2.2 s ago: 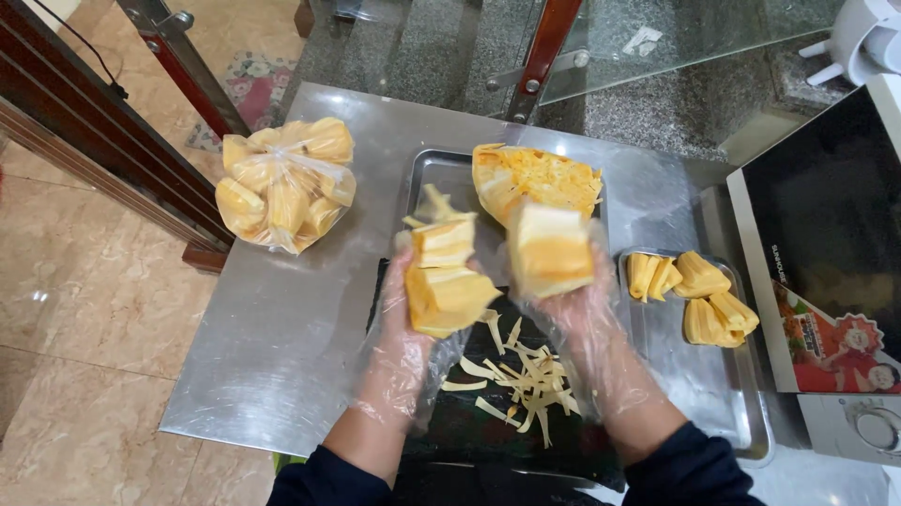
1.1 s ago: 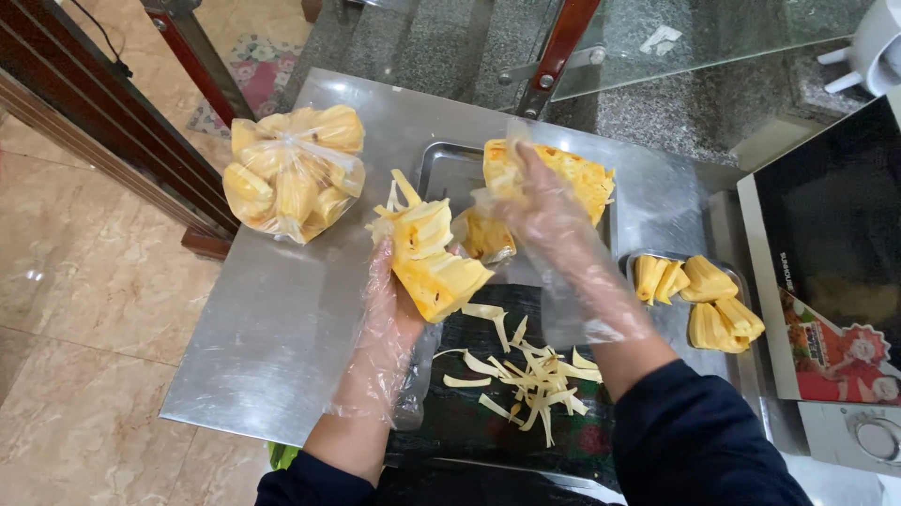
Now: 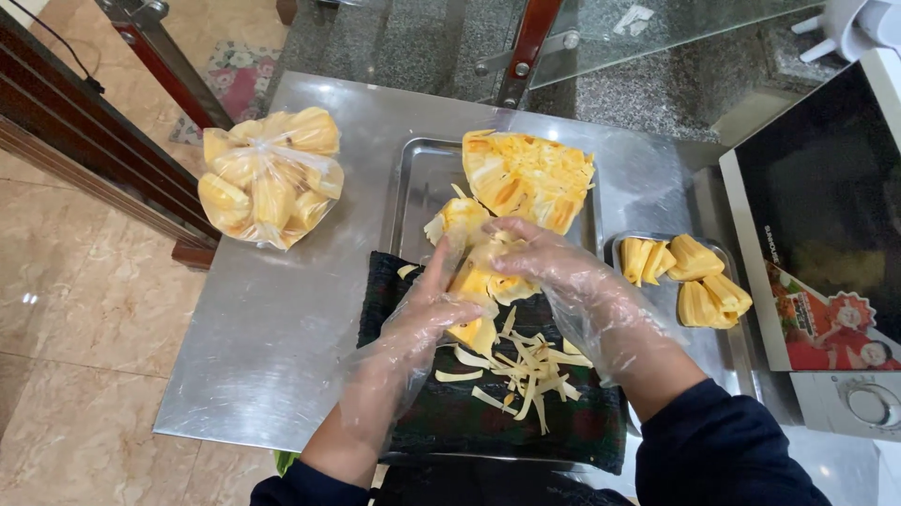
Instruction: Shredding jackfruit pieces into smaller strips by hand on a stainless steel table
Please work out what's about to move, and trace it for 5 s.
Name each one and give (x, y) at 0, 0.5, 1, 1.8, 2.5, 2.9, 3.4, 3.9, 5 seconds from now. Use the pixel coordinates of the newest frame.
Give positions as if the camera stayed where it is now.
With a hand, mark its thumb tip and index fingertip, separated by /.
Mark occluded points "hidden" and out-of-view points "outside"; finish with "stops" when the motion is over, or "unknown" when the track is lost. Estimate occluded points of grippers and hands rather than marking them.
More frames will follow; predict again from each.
pale fibrous jackfruit chunk: (504, 270) (515, 266) (523, 183) (493, 181) (491, 195) stops
blocky yellow jackfruit chunk: (473, 309) (475, 313) (391, 286) (404, 286) (372, 280) (413, 286) (459, 289) (493, 297) (600, 333)
left hand: (480, 312)/(441, 236) (473, 329)/(452, 228) (360, 272)/(398, 244) (389, 272)/(430, 247) (355, 269)/(399, 252) (402, 272)/(446, 263) (450, 277)/(492, 272) (488, 285)/(529, 286) (598, 325)/(627, 335)
right hand: (487, 265)/(484, 226) (518, 232)/(495, 226) (487, 207)/(520, 164) (481, 164)/(479, 138) (613, 314)/(598, 276) (603, 396)/(584, 372) (630, 410)/(614, 383) (648, 425)/(634, 397) (745, 397)/(746, 359)

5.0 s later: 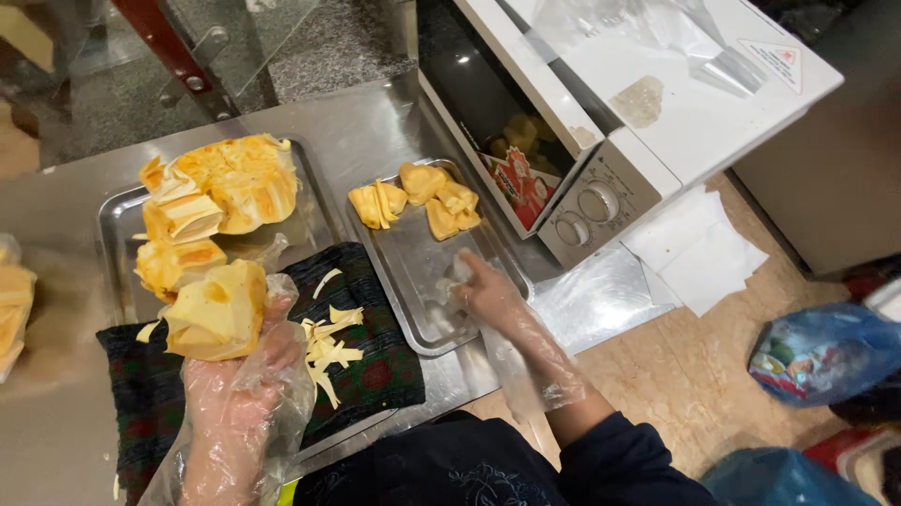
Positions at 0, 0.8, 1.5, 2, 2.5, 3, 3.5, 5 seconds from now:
blocky yellow jackfruit chunk: (217, 311) (247, 337) (255, 325) (273, 317) (290, 313) (270, 314) (219, 337) (191, 346)
left hand: (208, 305)/(259, 296) (167, 343)/(222, 311) (158, 339)/(190, 305) (209, 345)/(185, 304) (239, 346)/(206, 299) (183, 328)/(198, 297) (82, 349)/(155, 320) (69, 359)/(89, 327)
right hand: (453, 283)/(457, 249) (346, 329)/(338, 307) (307, 339)/(293, 310) (280, 359)/(274, 325) (265, 370)/(272, 336) (263, 349)/(259, 319) (251, 332)/(234, 298) (310, 300)/(307, 274)

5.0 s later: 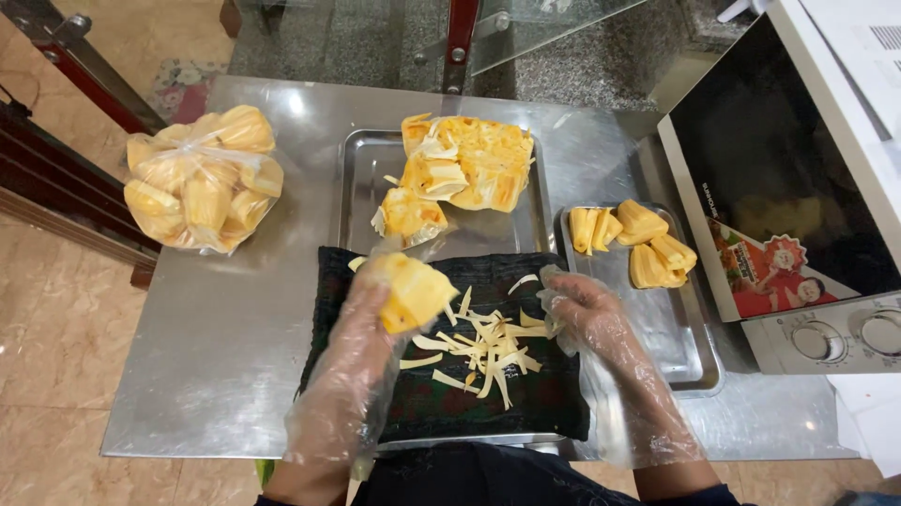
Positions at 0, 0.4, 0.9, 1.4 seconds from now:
blocky yellow jackfruit chunk: (410, 292) (487, 357) (483, 378) (483, 378)
left hand: (384, 276)/(385, 250) (493, 326)/(474, 270) (481, 272)/(470, 236) (609, 271)/(595, 230)
right hand: (553, 302)/(550, 275) (555, 318)/(551, 290) (610, 332)/(605, 309) (714, 326)/(726, 302)

